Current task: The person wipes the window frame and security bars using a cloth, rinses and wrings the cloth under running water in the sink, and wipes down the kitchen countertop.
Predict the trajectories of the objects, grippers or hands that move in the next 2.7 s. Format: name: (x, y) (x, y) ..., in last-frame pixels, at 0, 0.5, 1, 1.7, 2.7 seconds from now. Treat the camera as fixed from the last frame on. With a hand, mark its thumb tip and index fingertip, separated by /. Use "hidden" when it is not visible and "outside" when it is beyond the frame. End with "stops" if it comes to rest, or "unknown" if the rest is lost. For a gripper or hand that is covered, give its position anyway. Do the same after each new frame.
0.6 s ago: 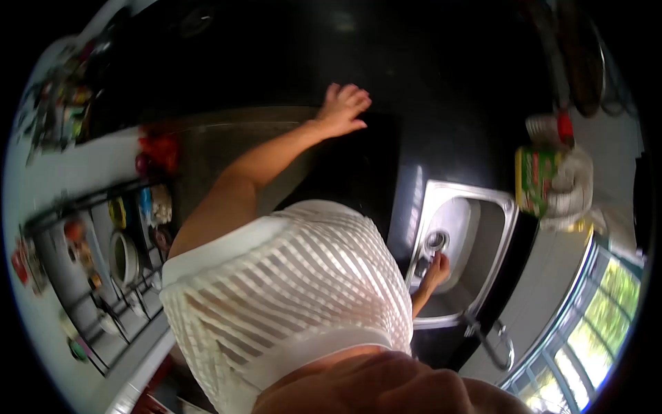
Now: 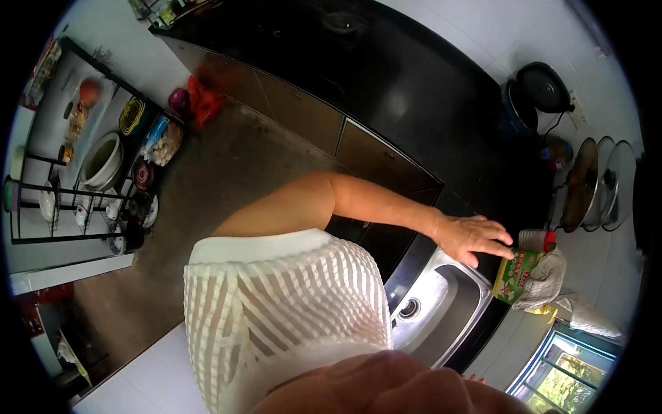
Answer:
left hand: (473, 267)/(510, 258) (440, 286)/(469, 279) (478, 331)/(520, 342) (430, 207)/(452, 201) (476, 293)/(481, 302)
right hand: (475, 379)/(481, 376) (425, 360)/(427, 357) (436, 374)/(436, 372) (426, 379)/(437, 382) (428, 334)/(430, 335)

